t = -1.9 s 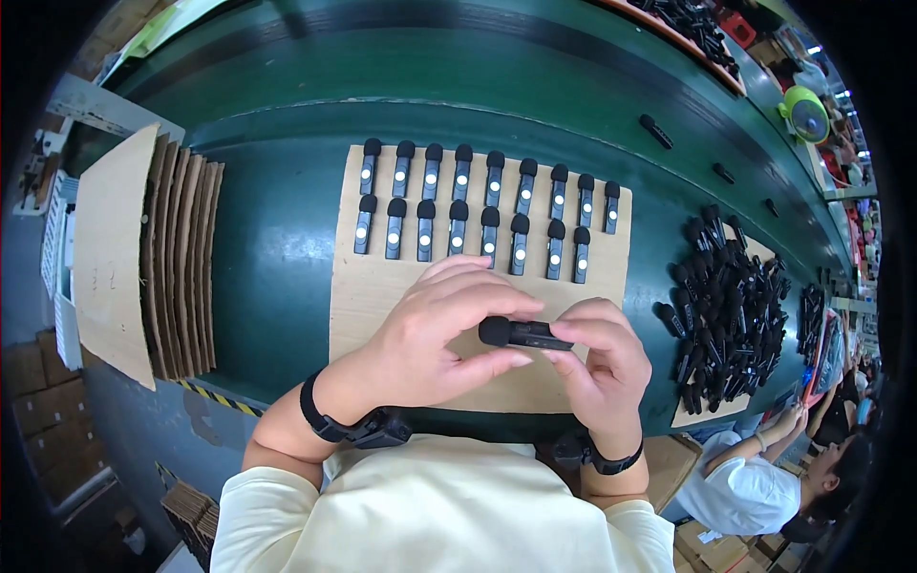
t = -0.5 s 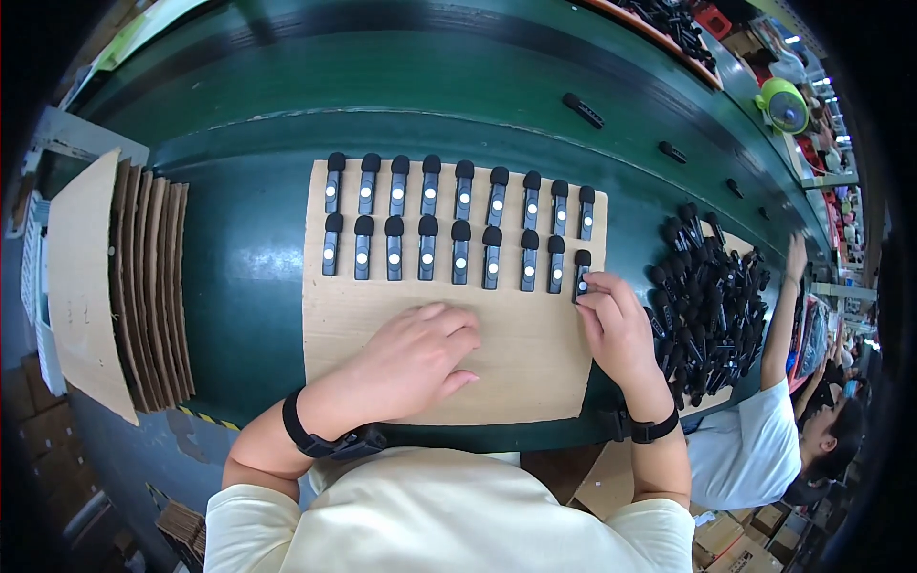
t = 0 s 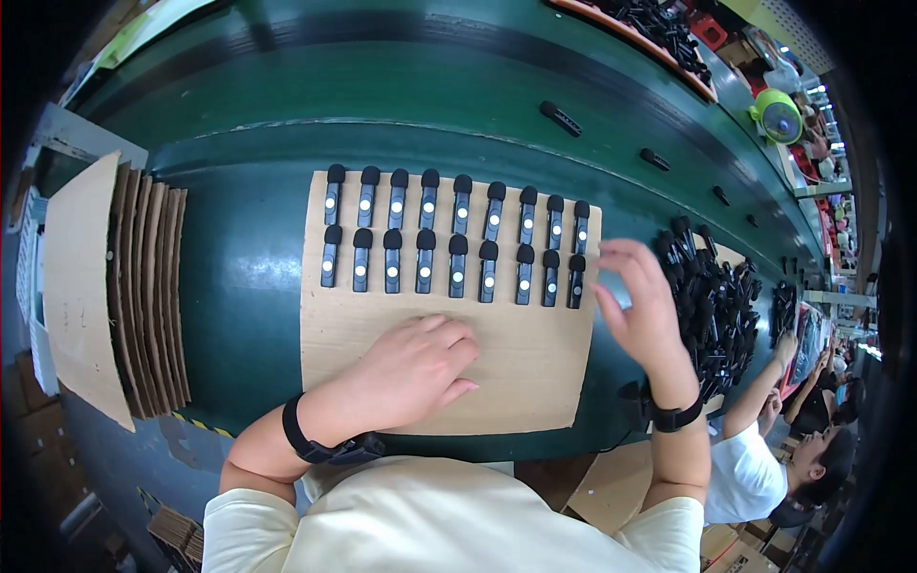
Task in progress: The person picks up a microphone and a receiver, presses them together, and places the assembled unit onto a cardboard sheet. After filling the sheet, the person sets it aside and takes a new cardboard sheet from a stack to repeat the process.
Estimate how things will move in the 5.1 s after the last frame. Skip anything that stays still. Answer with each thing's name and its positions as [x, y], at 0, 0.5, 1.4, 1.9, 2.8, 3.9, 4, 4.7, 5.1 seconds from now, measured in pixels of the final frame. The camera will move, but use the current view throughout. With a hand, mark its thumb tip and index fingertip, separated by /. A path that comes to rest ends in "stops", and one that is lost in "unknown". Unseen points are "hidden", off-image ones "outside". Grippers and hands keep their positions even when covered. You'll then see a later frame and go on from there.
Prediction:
black clip-on microphone: [560, 119] [542, 111] [431, 312] [405, 319] [412, 359] [419, 354] [421, 354] [428, 374] [353, 372]
black clip-on microphone: [655, 159] [638, 151] [618, 142] [557, 255] [509, 356] [509, 360] [509, 362] [453, 378] [368, 370]
left hand: [463, 388]/[470, 359] [464, 365]/[471, 340] [434, 330]/[434, 299] [432, 340]/[426, 304] [423, 372]/[424, 340] [429, 369]/[436, 336] [430, 366]/[439, 335] [425, 374]/[446, 358] [365, 382]/[377, 364]
right hand: [600, 287]/[605, 265] [567, 135]/[570, 118] [617, 145]/[621, 131] [587, 264]/[570, 240] [503, 372]/[518, 337] [508, 374]/[524, 347] [507, 375]/[523, 347] [474, 373]/[475, 357] [409, 376]/[400, 355]

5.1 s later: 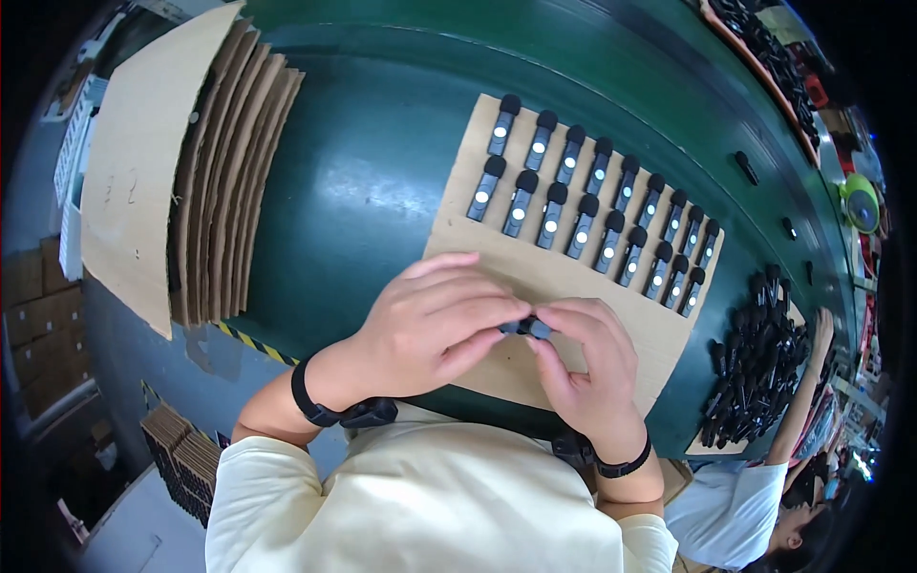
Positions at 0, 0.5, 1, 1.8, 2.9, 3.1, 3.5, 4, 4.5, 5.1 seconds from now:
black clip-on microphone: [512, 325] [456, 275] [461, 253] [459, 253] [481, 238] stops
black clip-on microphone: [537, 328] [482, 287] [494, 264] [498, 271] stops
black clip-on microphone: [747, 168] [747, 168] [747, 168] [747, 168] [577, 315] [570, 320] [571, 327] [558, 320] [555, 312] [519, 282]
left hand: [487, 335]/[515, 320] [441, 321]/[451, 306] [446, 302]/[457, 280] [447, 290]/[447, 275] [551, 326]/[572, 290] [546, 332]/[561, 295] [549, 338]/[569, 304] [545, 335]/[562, 306] [516, 288]/[530, 268] [495, 245]/[505, 232]
right hand: [536, 340]/[549, 317] [494, 328]/[484, 310] [499, 317]/[486, 286] [707, 156]/[712, 133] [573, 334]/[592, 299] [568, 333]/[590, 303] [561, 337]/[591, 313] [560, 335]/[584, 323] [546, 333]/[564, 312] [518, 327]/[516, 306]

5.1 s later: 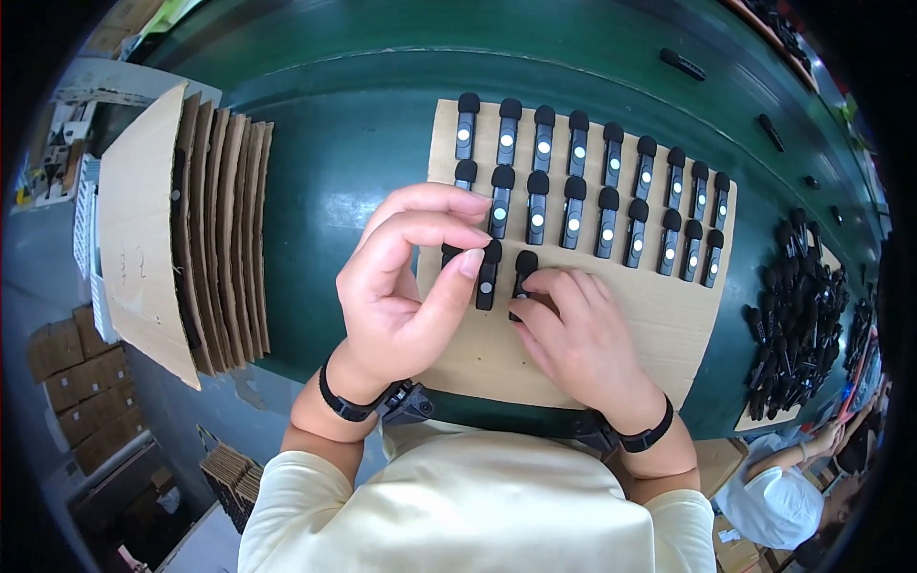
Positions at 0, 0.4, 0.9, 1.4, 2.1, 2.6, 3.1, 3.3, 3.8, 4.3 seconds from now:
black clip-on microphone: [521, 284] [529, 258] stops
black clip-on microphone: [682, 64] [682, 64] [682, 64] [580, 39] [528, 266] [518, 266] [531, 275] [529, 275] [534, 281] [536, 294]
black clip-on microphone: [771, 132] [771, 132] hidden hidden [720, 90] [709, 165] [634, 289] [634, 288] [638, 291] [641, 301]
left hand: [470, 256]/[473, 242] [476, 258]/[480, 245] [469, 245]/[474, 234] [481, 236]/[480, 207] [533, 288]/[538, 249] [528, 287]/[527, 251] [531, 300]/[530, 261] [527, 302]/[527, 260] [523, 304]/[533, 268] [527, 318]/[537, 282]
right hand: [531, 328]/[523, 308] [555, 317]/[552, 288] [676, 82]/[675, 58] [627, 79]/[636, 65] [730, 96]/[735, 79] [739, 190]/[714, 153] [622, 312]/[645, 275] [617, 317]/[641, 278] [610, 318]/[633, 281] [607, 321]/[633, 292]

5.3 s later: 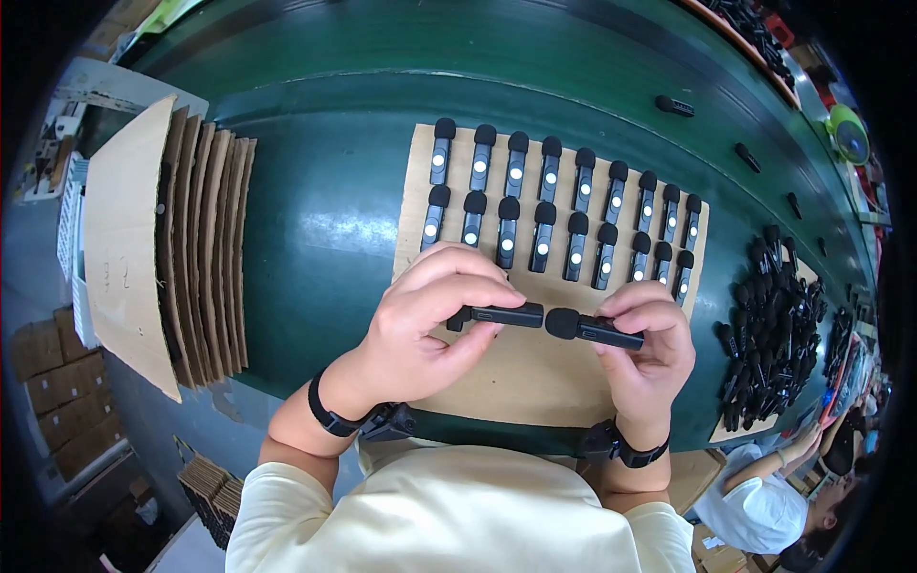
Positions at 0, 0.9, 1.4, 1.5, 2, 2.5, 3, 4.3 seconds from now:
black clip-on microphone: [496, 314] [542, 340] [535, 317] [535, 317] [533, 306] [545, 304] stops
black clip-on microphone: [595, 329] [569, 345] [569, 326] [564, 329] [564, 313] [570, 308] stops
black clip-on microphone: [675, 106] [675, 106] [675, 106] [675, 106] [675, 106] [675, 106] [532, 52] [548, 335]
black clip-on microphone: [748, 158] [748, 158] [748, 158] [748, 158] [748, 158] [748, 158] [663, 97] [659, 357]
left hand: [490, 323]/[513, 295] [520, 349]/[537, 330] [520, 370]/[532, 356] [517, 372]/[528, 358] [520, 364]/[531, 346] [506, 320]/[523, 301] [510, 50]/[506, 36] [537, 352]/[548, 318]
right hand: [590, 340]/[611, 319] [571, 355]/[574, 334] [570, 363]/[572, 351] [566, 366]/[565, 354] [565, 356]/[562, 344] [666, 309]/[673, 281] [669, 109]/[668, 88] [612, 354]/[639, 326]

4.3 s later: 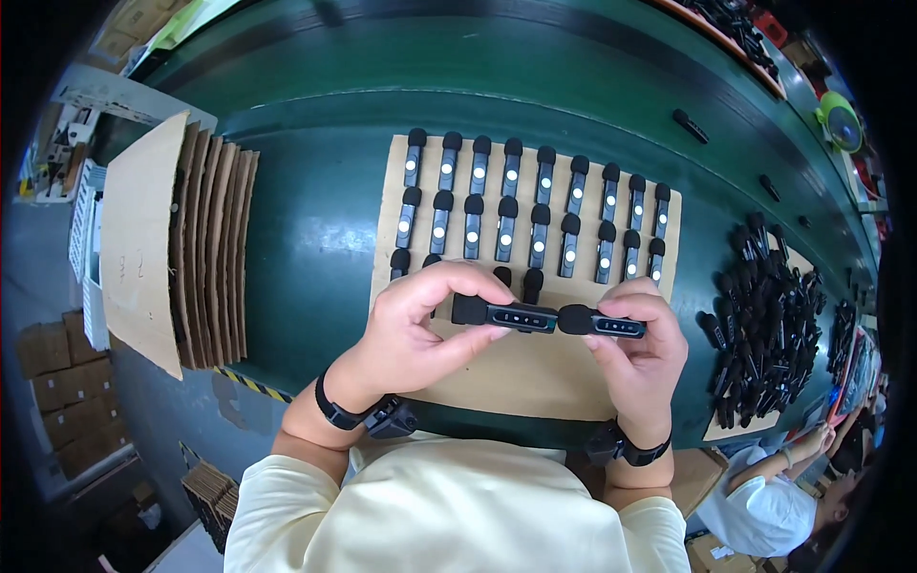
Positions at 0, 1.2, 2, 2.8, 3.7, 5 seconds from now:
black clip-on microphone: [504, 314] [501, 318] [545, 346] [558, 310] [562, 303] [562, 303]
black clip-on microphone: [602, 322] [586, 317] [577, 349] [594, 323] [596, 300] [596, 300]
black clip-on microphone: [691, 126] [691, 126] [691, 126] [691, 126] [691, 126] [511, 301]
black clip-on microphone: [769, 188] [769, 188] [769, 188] [769, 188] [769, 188] [630, 323]
left hand: [499, 332]/[503, 297] [493, 327]/[511, 300] [528, 353]/[550, 329] [546, 365]/[558, 347] [493, 76]/[496, 59] [506, 317]/[513, 269]
right hand: [578, 338]/[600, 307] [588, 343]/[607, 315] [571, 367]/[583, 345] [594, 360]/[597, 353] [706, 175]/[707, 145] [600, 341]/[622, 307]

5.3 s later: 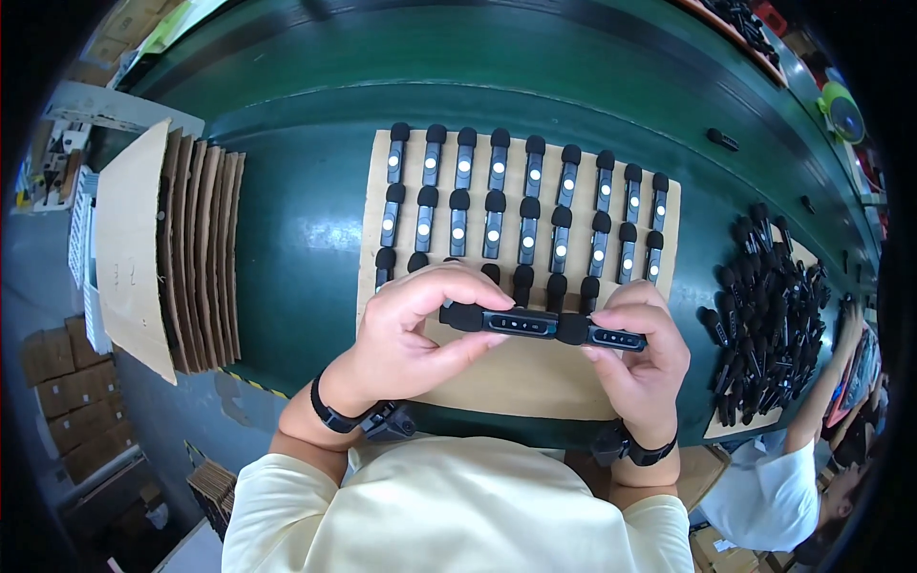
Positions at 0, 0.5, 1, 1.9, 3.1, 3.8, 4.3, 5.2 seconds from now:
black clip-on microphone: [499, 321] [497, 328] [497, 327] [548, 344] [615, 312] [623, 314] stops
black clip-on microphone: [602, 334] [594, 339] [591, 337] [576, 361] [648, 323] [650, 315] stops
black clip-on microphone: [722, 139] [722, 139] [722, 139] [722, 139] [722, 139] [722, 139] [552, 73] [477, 322]
black clip-on microphone: [807, 203] [807, 203] [807, 203] [807, 203] [807, 203] [807, 203] [743, 147] [596, 402]
left hand: [497, 340]/[501, 304] [493, 343]/[498, 312] [497, 340]/[506, 307] [530, 355]/[551, 328] [606, 363]/[614, 353] [576, 257]/[581, 235] [537, 64]/[535, 45] [469, 333]/[482, 298]
right hand: [576, 348]/[595, 318] [573, 352]/[588, 323] [575, 354]/[586, 330] [565, 359]/[575, 340] [642, 357]/[645, 349] [723, 277]/[734, 246] [741, 154]/[746, 136] [590, 372]/[609, 337]

